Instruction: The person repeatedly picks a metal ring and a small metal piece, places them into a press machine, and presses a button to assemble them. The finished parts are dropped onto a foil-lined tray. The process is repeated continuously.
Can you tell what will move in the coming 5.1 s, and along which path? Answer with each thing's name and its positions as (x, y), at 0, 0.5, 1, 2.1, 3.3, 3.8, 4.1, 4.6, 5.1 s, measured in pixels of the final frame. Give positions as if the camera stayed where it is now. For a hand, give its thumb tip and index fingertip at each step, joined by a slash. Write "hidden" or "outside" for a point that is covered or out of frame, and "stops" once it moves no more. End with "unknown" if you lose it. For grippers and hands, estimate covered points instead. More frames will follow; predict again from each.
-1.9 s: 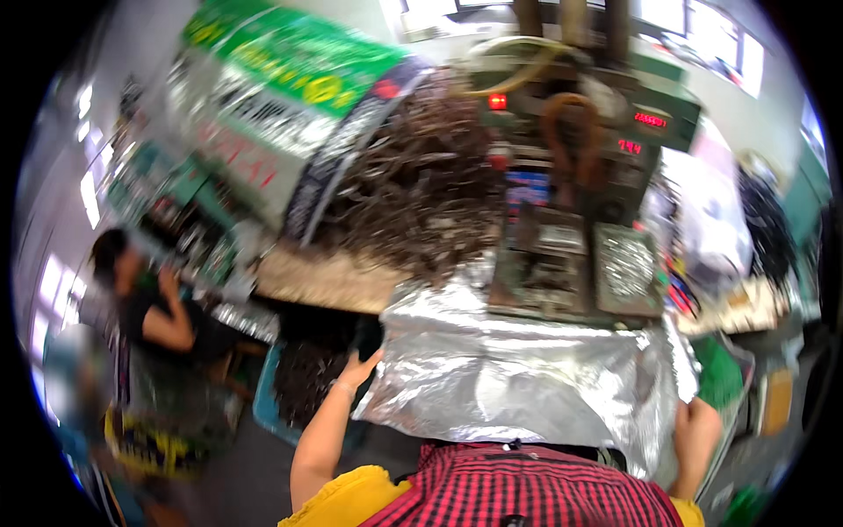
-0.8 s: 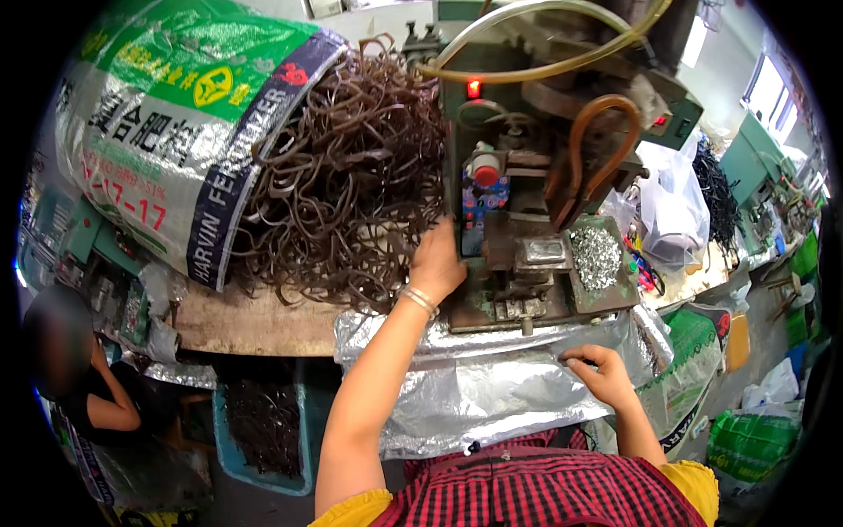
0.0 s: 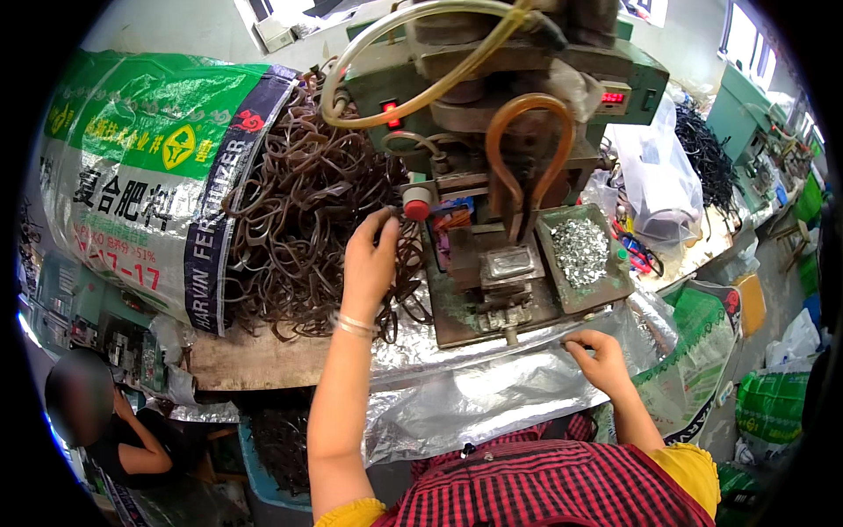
left hand: (393, 224)/(389, 213) (399, 208)/(399, 201) (392, 208)/(392, 199) outside (526, 416)/(528, 378) outside (508, 492)/(538, 482) (522, 393)/(536, 362) (381, 260)/(356, 231)
right hand: (570, 348)/(567, 342) (557, 336)/(552, 330) (553, 338)/(549, 332) (509, 420)/(484, 411) (565, 348)/(498, 323) (549, 357)/(535, 347) (529, 361)/(516, 355) (516, 371)/(502, 367) (513, 375)/(503, 371)

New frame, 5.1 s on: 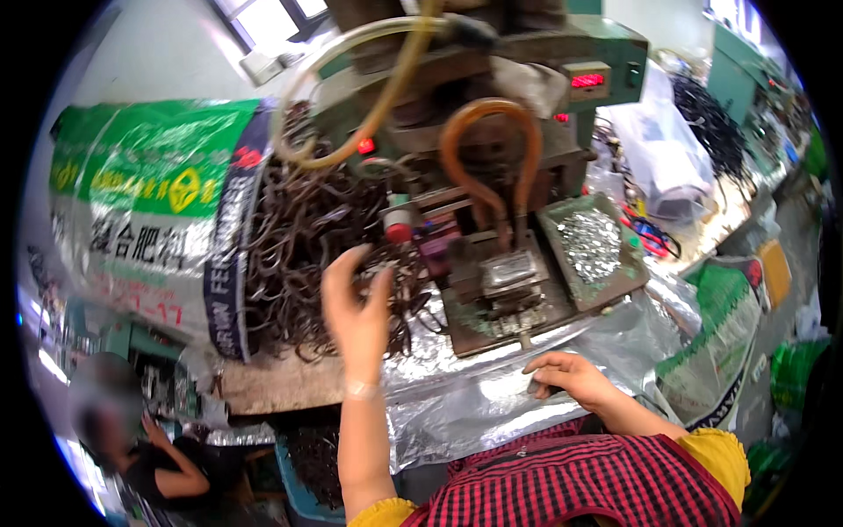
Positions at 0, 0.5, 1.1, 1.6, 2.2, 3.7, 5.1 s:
brown eyeglass frame: hidden hidden hidden hidden hidden (353, 228) (370, 318)
left hand: (389, 277)/(363, 251) (419, 243)/(404, 241) (413, 244)/(401, 243) (415, 245)/(403, 244) (421, 251)/(402, 239) (362, 256)/(356, 248) (377, 343)/(358, 323)
right hand: (535, 377)/(525, 374) (554, 371)/(545, 368) (550, 371)/(542, 368) (549, 373)/(541, 369) (549, 373)/(541, 370) (591, 255)/(598, 250) (601, 280)/(602, 271)

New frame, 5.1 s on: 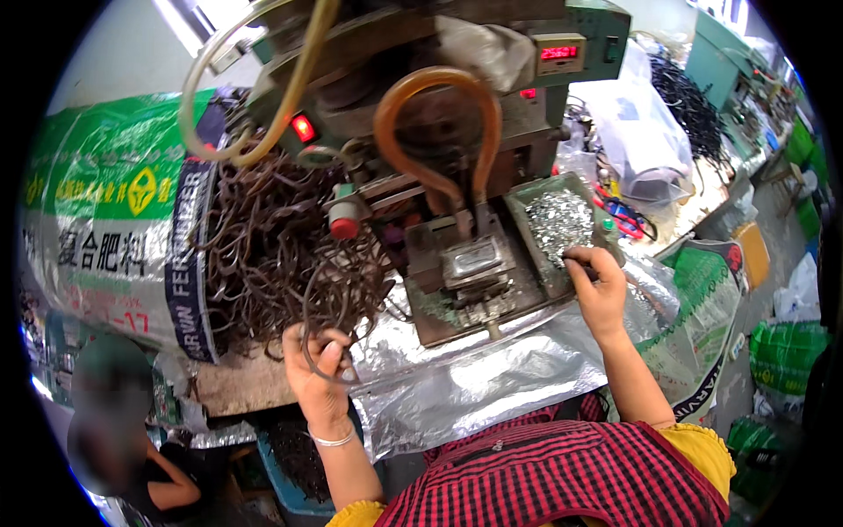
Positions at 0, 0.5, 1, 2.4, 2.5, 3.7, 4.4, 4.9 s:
brown eyeglass frame: (329, 314) (426, 238) (440, 286) (529, 252) (529, 252) (529, 252) hidden hidden
brown eyeglass frame: hidden hidden hidden (229, 290) (235, 293) (319, 257) (454, 275) (446, 386)
left hand: (336, 342)/(315, 322) (434, 296)/(452, 279) (454, 301)/(481, 298) (233, 298)/(227, 291) (240, 303)/(233, 298) (368, 296)/(374, 276) (458, 289)/(483, 282) (380, 331)/(376, 318)
right hand: (572, 265)/(573, 256) (575, 243)/(576, 234) (582, 238)/(582, 230) (568, 236)/(567, 228) (571, 239)/(571, 231) (514, 274)/(507, 227) (573, 219)/(579, 210) (571, 231)/(578, 228)

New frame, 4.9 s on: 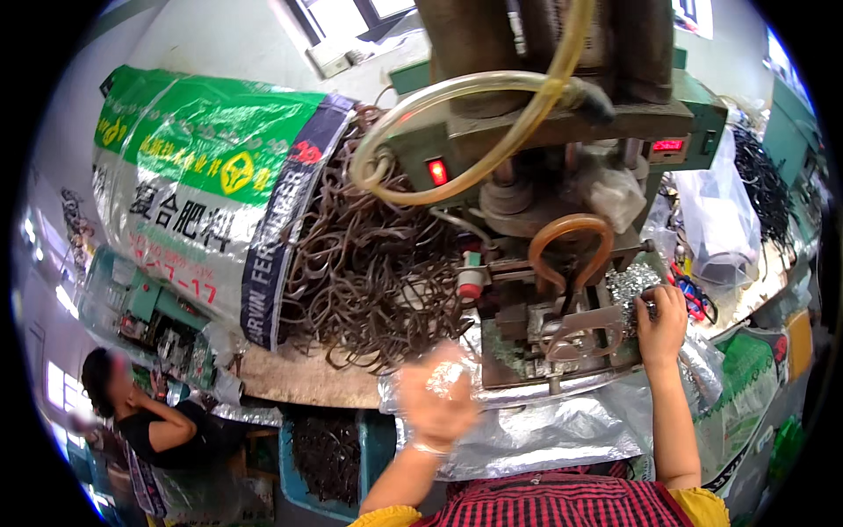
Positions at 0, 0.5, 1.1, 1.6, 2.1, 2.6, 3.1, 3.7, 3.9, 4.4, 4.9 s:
brown eyeglass frame: hidden hidden (367, 283) (387, 268) (382, 253) (384, 315) (449, 319) (503, 328) (518, 323) (520, 413) (520, 413)
left hand: (463, 364)/(466, 352) (336, 243)/(341, 236) (398, 311)/(385, 294) (446, 303)/(442, 275) (445, 289)/(433, 258) (460, 336)/(451, 302) (505, 344)/(515, 334) (539, 341)/(559, 343) (546, 343)/(564, 338) (396, 360)/(389, 349) (318, 270)/(311, 281)
right hand: (645, 303)/(652, 301) (651, 301)/(654, 293) (585, 303)/(596, 274) (571, 310)/(592, 261) (568, 307)/(581, 270) (582, 321)/(591, 293) (621, 337)/(630, 318) (652, 292)/(657, 292) (653, 290)/(657, 291) (654, 292)/(653, 287) (656, 308)/(656, 297)

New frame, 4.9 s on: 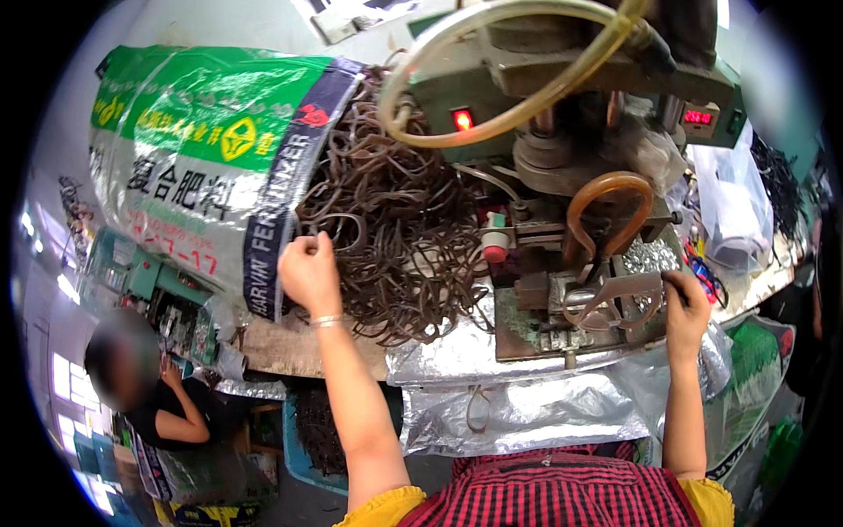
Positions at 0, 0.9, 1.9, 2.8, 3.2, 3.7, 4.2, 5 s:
brown eyeglass frame: (336, 232) (388, 222) (567, 296) (553, 387) stops
brown eyeglass frame: hidden hidden hidden (319, 191) (405, 249) (405, 227) (520, 284) (438, 286)
left hand: (324, 235)/(316, 247) (443, 257)/(435, 231) (562, 321)/(580, 313) (311, 196)/(308, 191) (410, 268)/(406, 248) (439, 265)/(429, 236) (551, 313)/(577, 310) (511, 316)/(519, 295)
right hand: (672, 288)/(671, 277) (589, 281)/(599, 237) (668, 271)/(672, 264) (679, 304)/(682, 295) (635, 295)/(637, 278) (592, 281)/(602, 240) (652, 285)/(659, 273) (612, 289)/(618, 281)

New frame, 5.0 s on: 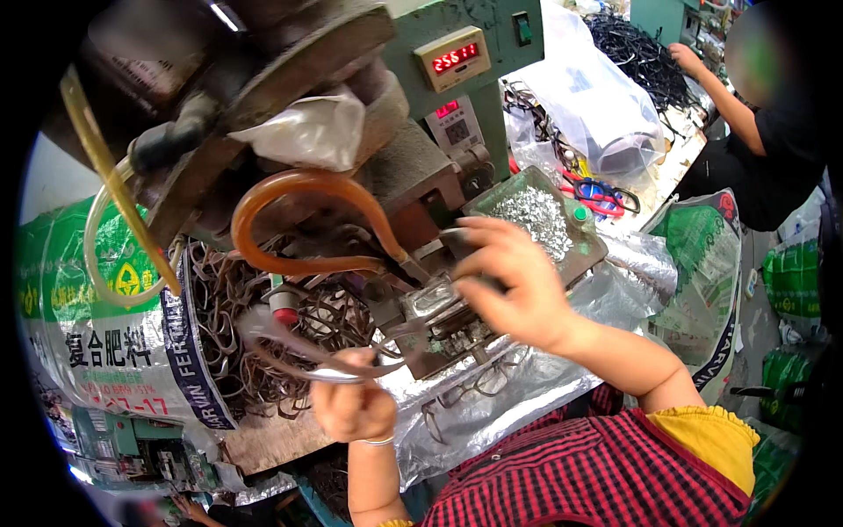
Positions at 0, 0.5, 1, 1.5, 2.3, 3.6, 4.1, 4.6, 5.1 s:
brown eyeglass frame: (316, 350) (409, 326) (460, 298) (496, 273) (496, 273) hidden hidden hidden hidden
brown eyeglass frame: hidden hidden hidden (215, 252) (306, 335) (413, 315) (463, 297) stops
left hand: (363, 363)/(354, 345) (429, 339)/(444, 333) (430, 339)/(438, 331) (211, 261)/(201, 251) (310, 352)/(298, 345) (423, 326)/(443, 321) (402, 344)/(391, 329) (230, 333)/(199, 329) (275, 335)/(270, 328)
right hand: (472, 279)/(474, 268) (550, 219)/(555, 211) (517, 243)/(509, 232) (525, 222)/(523, 211) (455, 271)/(455, 239) (544, 207)/(549, 204) (561, 223)/(558, 212) (585, 234)/(582, 223) (456, 270)/(450, 240)

